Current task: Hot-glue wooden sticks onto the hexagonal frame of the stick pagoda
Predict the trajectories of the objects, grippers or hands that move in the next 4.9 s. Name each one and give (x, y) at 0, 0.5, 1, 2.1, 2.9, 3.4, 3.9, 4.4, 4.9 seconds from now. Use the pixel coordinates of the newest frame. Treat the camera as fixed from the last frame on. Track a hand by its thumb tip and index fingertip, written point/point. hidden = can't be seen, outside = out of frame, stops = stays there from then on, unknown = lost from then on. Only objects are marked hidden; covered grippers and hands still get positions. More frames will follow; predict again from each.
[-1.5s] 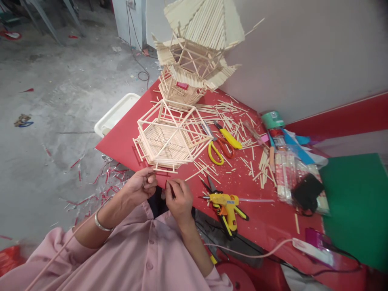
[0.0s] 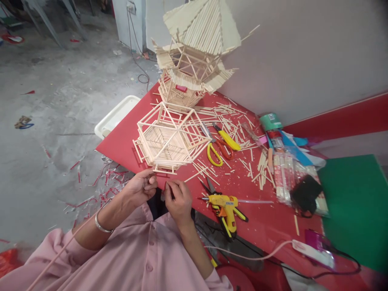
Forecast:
left hand: (155, 171)/(149, 176) (155, 171)/(149, 175) (155, 171)/(148, 175) (154, 172)/(148, 178) (154, 172)/(149, 177) (154, 171)/(151, 173) (156, 167)/(154, 168) (156, 168)/(156, 167) (156, 170)/(151, 172)
right hand: (169, 186)/(166, 183) (169, 186)/(166, 184) (169, 186)/(165, 184) (169, 186)/(165, 183) (169, 185)/(165, 183) (169, 186)/(165, 183) (169, 185)/(165, 183) (169, 185)/(165, 183) (167, 187)/(166, 173)

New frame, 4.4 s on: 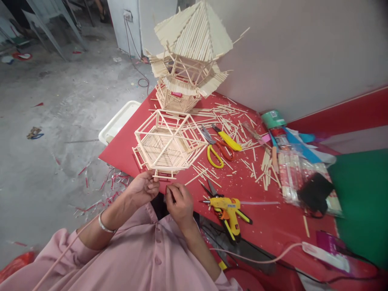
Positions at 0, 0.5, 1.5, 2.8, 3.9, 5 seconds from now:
left hand: (157, 173)/(156, 173) (156, 175)/(151, 178) (156, 177)/(151, 180) (156, 177)/(151, 180) (154, 177)/(150, 180) (155, 177)/(155, 179)
right hand: (170, 189)/(166, 188) (166, 192)/(165, 178) (166, 184)/(159, 171) (165, 184)/(159, 172) (174, 193)/(164, 182) (226, 220)/(231, 209)

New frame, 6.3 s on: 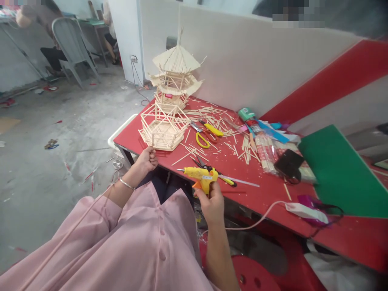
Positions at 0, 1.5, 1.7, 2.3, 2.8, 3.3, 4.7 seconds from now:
yellow hot glue gun: (203, 177) (181, 143) (182, 139) (185, 143) (201, 147) (227, 169) (226, 170)
short wooden stick piece: hidden (155, 150) (155, 150) (150, 149) (161, 160) hidden (185, 157)
left hand: (155, 149)/(152, 151) (156, 147)/(151, 157) (157, 148)/(154, 154) (151, 152)/(150, 150) (161, 160)/(154, 164) (179, 166)/(179, 168) (187, 157)/(186, 159)
right hand: (197, 187)/(200, 181) (178, 152)/(186, 153) (178, 149)/(185, 155) (181, 152)/(188, 158) (195, 154)/(203, 162) (229, 181)/(230, 178) (229, 180)/(231, 175)

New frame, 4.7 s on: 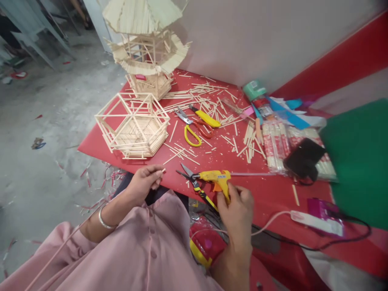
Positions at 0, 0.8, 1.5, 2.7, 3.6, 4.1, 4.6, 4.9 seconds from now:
short wooden stick piece: (163, 171) (143, 164) (141, 165) (140, 165) (141, 163) (171, 165) hidden hidden
left hand: (165, 172)/(165, 171) (141, 164)/(139, 163) (144, 166)/(137, 165) (143, 166)/(136, 165) (143, 163)/(133, 173) (170, 166)/(171, 168) (173, 151)/(175, 151) (176, 155)/(177, 161)
right hand: (221, 191)/(224, 182) (221, 190)/(231, 177) (153, 173)/(151, 170) (153, 170)/(152, 168) (142, 182)/(135, 178) unknown

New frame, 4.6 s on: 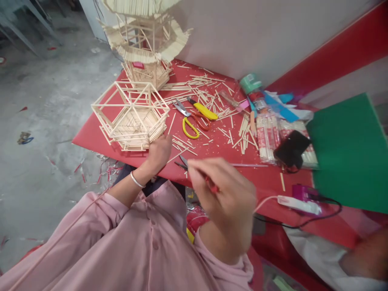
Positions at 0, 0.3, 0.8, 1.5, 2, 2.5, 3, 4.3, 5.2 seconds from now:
short wooden stick piece: hidden hidden hidden hidden (180, 149) (145, 158) (143, 155) (140, 157) (143, 154)
left hand: (171, 143)/(173, 144) (174, 147)/(175, 153) (177, 148)/(177, 152) (184, 143)/(187, 147) (177, 152)/(179, 154) (145, 157)/(142, 159) (143, 155)/(139, 152) (142, 156)/(137, 163) (144, 155)/(137, 154)
right hand: (195, 175)/(186, 170) (192, 159)/(190, 159) (162, 177)/(157, 172) (157, 173)/(157, 169) (159, 172)/(158, 168) (157, 172)/(156, 162) stops

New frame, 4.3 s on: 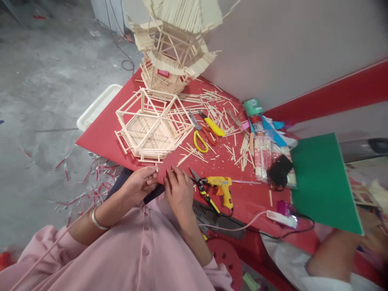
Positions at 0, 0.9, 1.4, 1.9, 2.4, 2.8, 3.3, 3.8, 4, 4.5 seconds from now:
yellow hot glue gun: (221, 184) (221, 184) (221, 184) (221, 184) (221, 184) (221, 184) (221, 184) (226, 186) (229, 189) (204, 180)
short wooden stick piece: (156, 168) (158, 165) hidden hidden hidden hidden (158, 165) (160, 168) (167, 176) (168, 179)
left hand: (159, 167)/(154, 175) (159, 166)/(154, 164) (158, 165)/(153, 164) (158, 167)/(154, 164) (159, 166)/(155, 164) (158, 165)/(154, 163) (158, 165)/(154, 162) (160, 168)/(155, 173) (167, 177)/(166, 182) (165, 185)/(167, 183)
right hand: (167, 178)/(167, 169) (170, 180)/(169, 172) (168, 179)/(168, 171) (168, 179)/(167, 170) (168, 179)/(167, 171) (169, 180)/(170, 169) (230, 198)/(236, 190) (226, 196)/(229, 192) (228, 202)/(230, 201) (196, 184)/(205, 191)

